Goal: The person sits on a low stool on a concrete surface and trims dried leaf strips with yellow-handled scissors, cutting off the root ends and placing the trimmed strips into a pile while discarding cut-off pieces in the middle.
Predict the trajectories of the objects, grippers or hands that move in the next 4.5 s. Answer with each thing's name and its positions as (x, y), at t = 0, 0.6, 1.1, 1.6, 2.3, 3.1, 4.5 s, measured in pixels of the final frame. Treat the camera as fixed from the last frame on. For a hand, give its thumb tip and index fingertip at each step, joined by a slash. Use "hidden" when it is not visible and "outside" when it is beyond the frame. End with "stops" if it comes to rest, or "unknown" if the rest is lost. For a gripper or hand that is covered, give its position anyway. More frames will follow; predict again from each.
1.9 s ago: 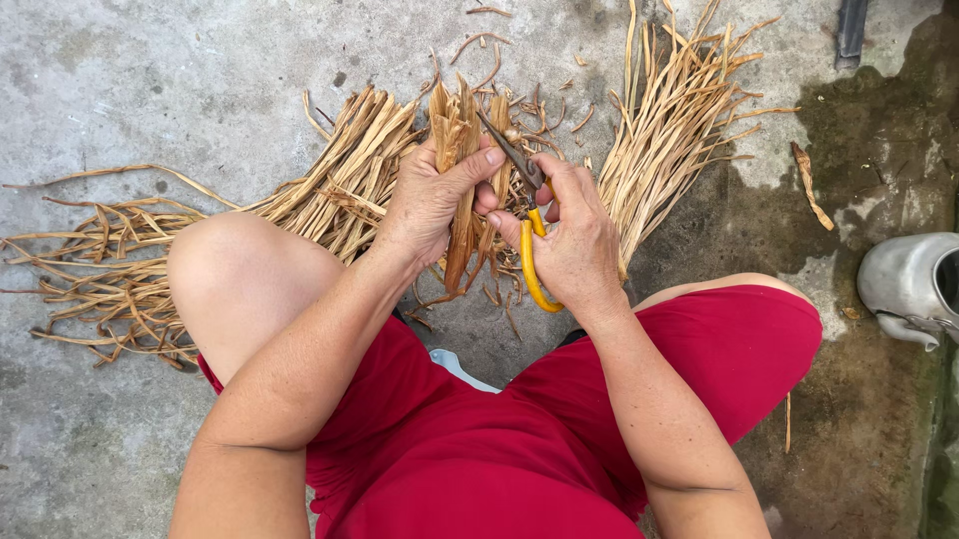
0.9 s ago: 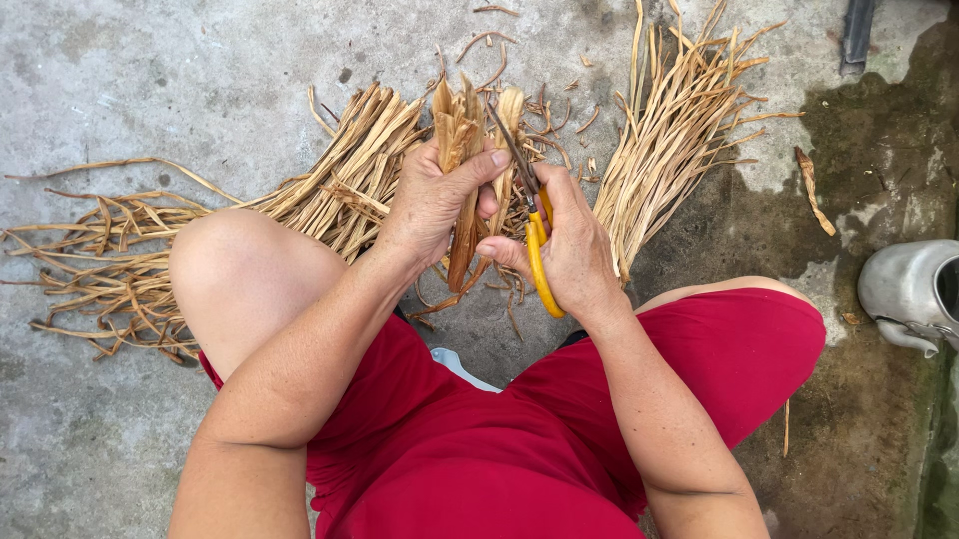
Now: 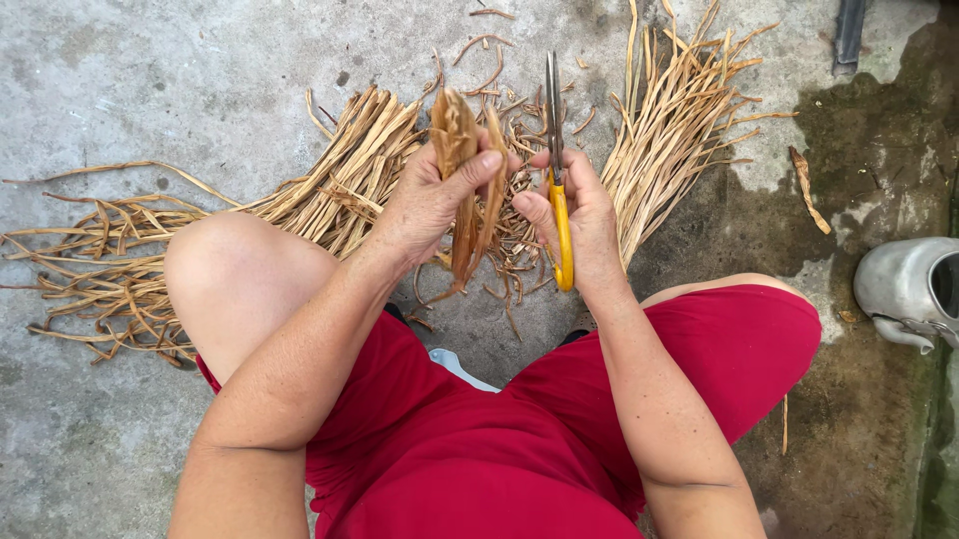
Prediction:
yellow-handled scissors: (557, 180) (561, 177) (641, 193) (499, 302) (602, 231) (571, 214) (588, 254)
bunch of dried leaf strips: (468, 187) (514, 165) (613, 177) (428, 146) (358, 149) (432, 178) (428, 197)
left hand: (487, 156)/(495, 145) (523, 133)/(525, 98) (500, 149)/(570, 187) outside outside (474, 169)/(488, 167) (433, 169)/(482, 174)
right hand: (515, 199)/(534, 165) (512, 182)/(538, 141) (584, 186)/(627, 153) (489, 311)/(474, 272) (583, 251)/(604, 205) (540, 251)/(555, 180) (551, 278)/(570, 215)

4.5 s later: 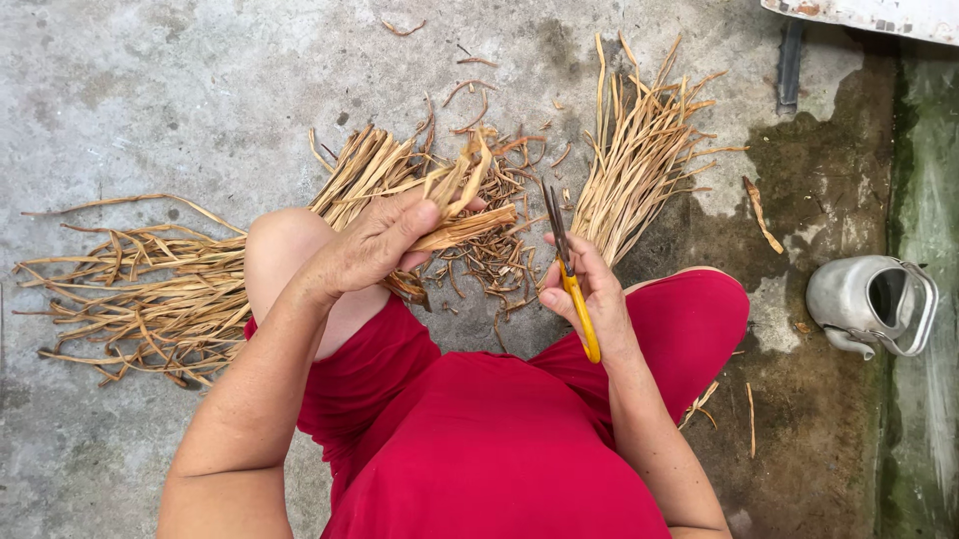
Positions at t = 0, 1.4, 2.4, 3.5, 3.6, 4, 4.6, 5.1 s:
yellow-handled scissors: (568, 274) (550, 284) (564, 264) (551, 251) (557, 250) (574, 240) (504, 280) (535, 237)
bunch of dried leaf strips: (432, 228) (450, 222) (452, 237) (377, 229) (378, 229) (344, 224) (420, 244) (426, 221)
left hand: (437, 205)/(476, 207) (473, 220)/(481, 191) (476, 221)/(495, 221) (338, 186)/(381, 201) (339, 192)/(379, 208) (299, 173)/(333, 196) (415, 204)/(448, 225) (419, 184)/(452, 199)
right hand: (536, 295)/(552, 240) (519, 312)/(521, 257) (549, 277)/(538, 251) (542, 266)/(524, 222) (548, 269)/(529, 228) (576, 241)/(549, 236) (511, 297)/(473, 266) (530, 249)/(514, 240)

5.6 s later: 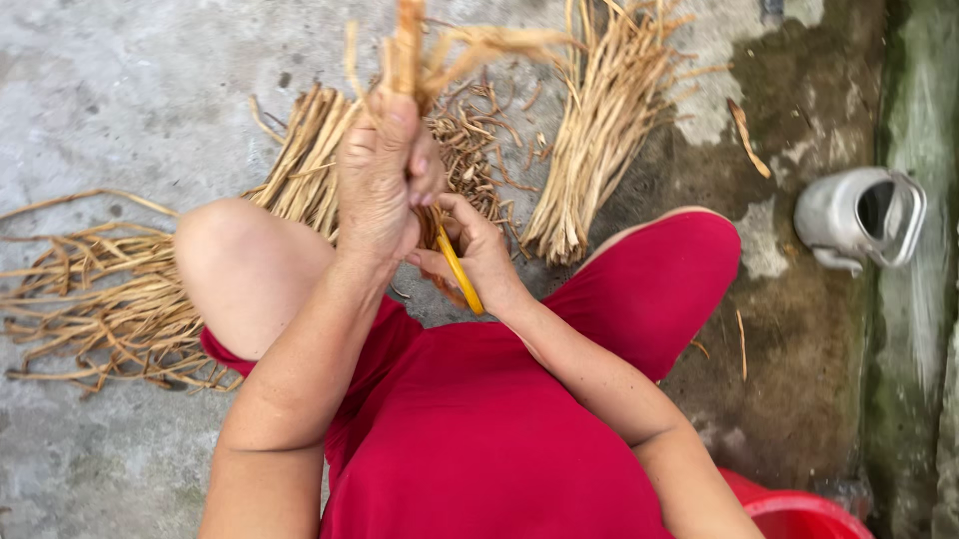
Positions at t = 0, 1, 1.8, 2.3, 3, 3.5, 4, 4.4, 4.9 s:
yellow-handled scissors: (442, 240) (642, 128) (826, 77) (817, 70) (758, 60) (727, 52) (716, 52) (714, 75) (742, 129)
bunch of dried leaf strips: (411, 150) (451, 191) (594, 143) hidden hidden hidden hidden hidden hidden
left hand: (396, 108)/(412, 123) (468, 164)/(481, 163) (633, 135)/(593, 95) (587, 218)/(576, 174) (340, 148)/(341, 138) (326, 102)/(327, 113) unknown
right hand: (411, 260)/(420, 200) (636, 141)/(640, 136) (804, 70)/(824, 55) (785, 73)/(810, 50) (720, 81)/(747, 48) (693, 67)/(719, 37) (683, 70)/(708, 36) (686, 99)/(706, 61) (713, 154)/(737, 118)

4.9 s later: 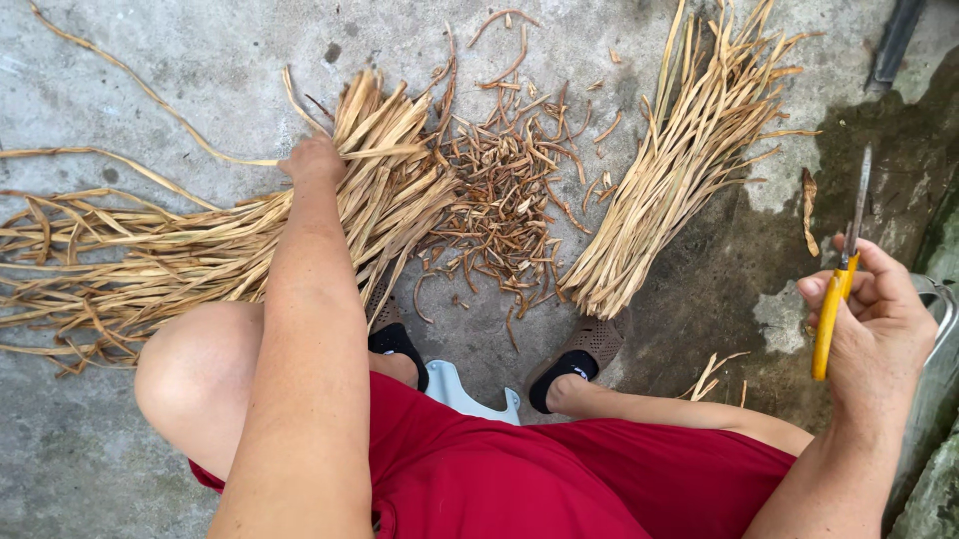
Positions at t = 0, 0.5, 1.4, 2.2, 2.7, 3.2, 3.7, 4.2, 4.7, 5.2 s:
yellow-handled scissors: (845, 265) (825, 241) (763, 174) (660, 195) (714, 218) (711, 265) (692, 289) (696, 293) (689, 316) (667, 284)
bunch of dried leaf strips: (327, 154) (267, 142) outside (578, 263) (583, 254) (544, 191) (524, 230) (495, 232) (512, 216) (515, 235)
left hand: (336, 158)/(318, 127) (297, 120)/(282, 103) outside (612, 297)/(599, 295) (624, 265)/(631, 259) (592, 208)/(601, 188) (581, 250)/(577, 245) (554, 250)/(549, 243) (558, 228)/(537, 245) (557, 242)/(534, 254)
right hand: (803, 280)/(842, 249) (783, 261)/(827, 216) (735, 181)/(756, 147) (615, 236)/(637, 183) (673, 246)/(697, 186) (664, 297)/(694, 220) (626, 332)/(674, 245) (650, 306)/(670, 262) (635, 337)/(663, 263) (620, 302)/(649, 240)

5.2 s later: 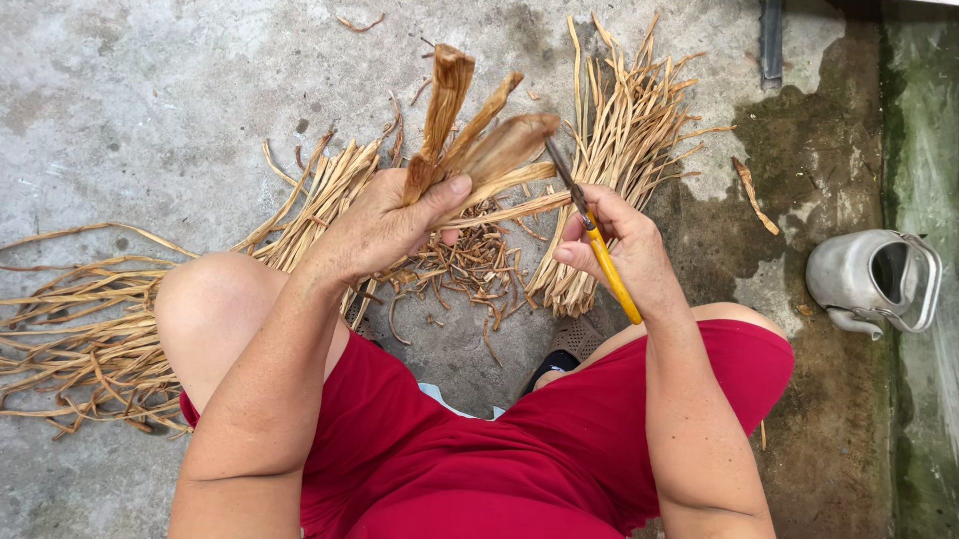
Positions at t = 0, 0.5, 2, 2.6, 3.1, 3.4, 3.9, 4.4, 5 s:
yellow-handled scissors: (590, 228) (577, 233) (631, 170) (596, 222) (589, 236) (583, 240) (603, 218) (587, 222) (628, 195)
bunch of dried leaf strips: (435, 192) (440, 206) (476, 227) (450, 216) (446, 230) (444, 231) (438, 235) (452, 265) (498, 259)
left hand: (464, 182)/(462, 216) (466, 204)/(463, 225) (507, 244)/(508, 245) (467, 190)/(455, 248) (469, 209)/(447, 269) (470, 212)/(439, 271) (460, 222)/(424, 276) (481, 263)/(454, 295) (525, 271)/(528, 265)
right hand: (554, 253)/(565, 195) (542, 265)/(549, 214) (584, 190)/(607, 145) (552, 250)/(575, 195) (546, 269)/(570, 200) (540, 272)/(566, 204) (560, 242)/(574, 207) (546, 241)/(561, 193) (577, 206)/(605, 168)

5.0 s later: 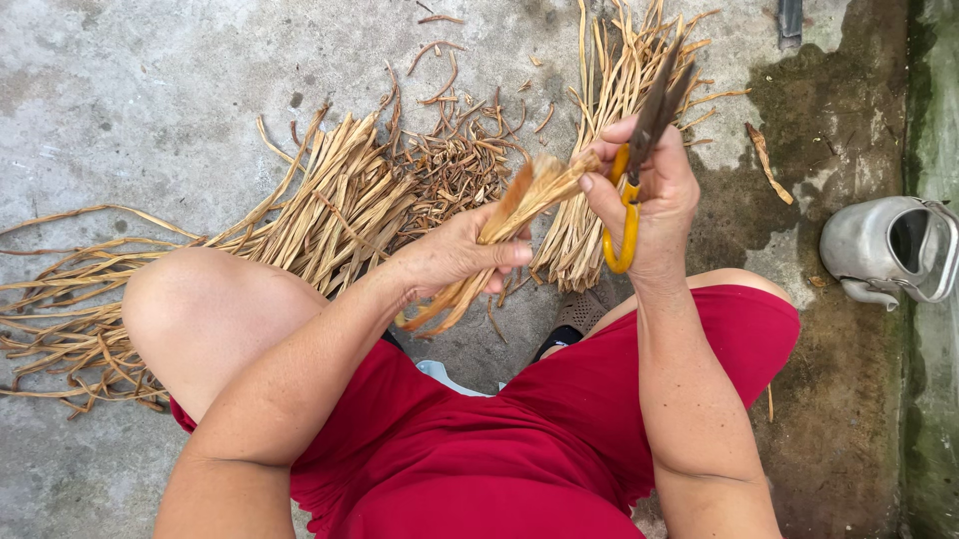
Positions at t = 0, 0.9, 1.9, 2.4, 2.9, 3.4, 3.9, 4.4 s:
yellow-handled scissors: (634, 162) (632, 154) (538, 210) (539, 203) (590, 167) (629, 151) (615, 150) (651, 135)
bunch of dried leaf strips: (499, 232) (477, 197) (469, 186) (475, 188) (477, 199) (491, 223) (497, 258) (484, 220)
left hand: (527, 245)/(530, 238) (505, 187)/(513, 169) (496, 154)/(499, 144) (495, 153)/(503, 146) (510, 175)/(508, 168) (548, 239)/(538, 201) (522, 281)/(550, 262) (518, 208)/(532, 204)
right hand: (580, 175)/(609, 133) (585, 183)/(601, 136) (490, 231)/(527, 160) (500, 220)/(518, 174) (530, 188)/(565, 144) (574, 166)/(605, 119) (578, 191)/(590, 128) (605, 157)/(634, 108)

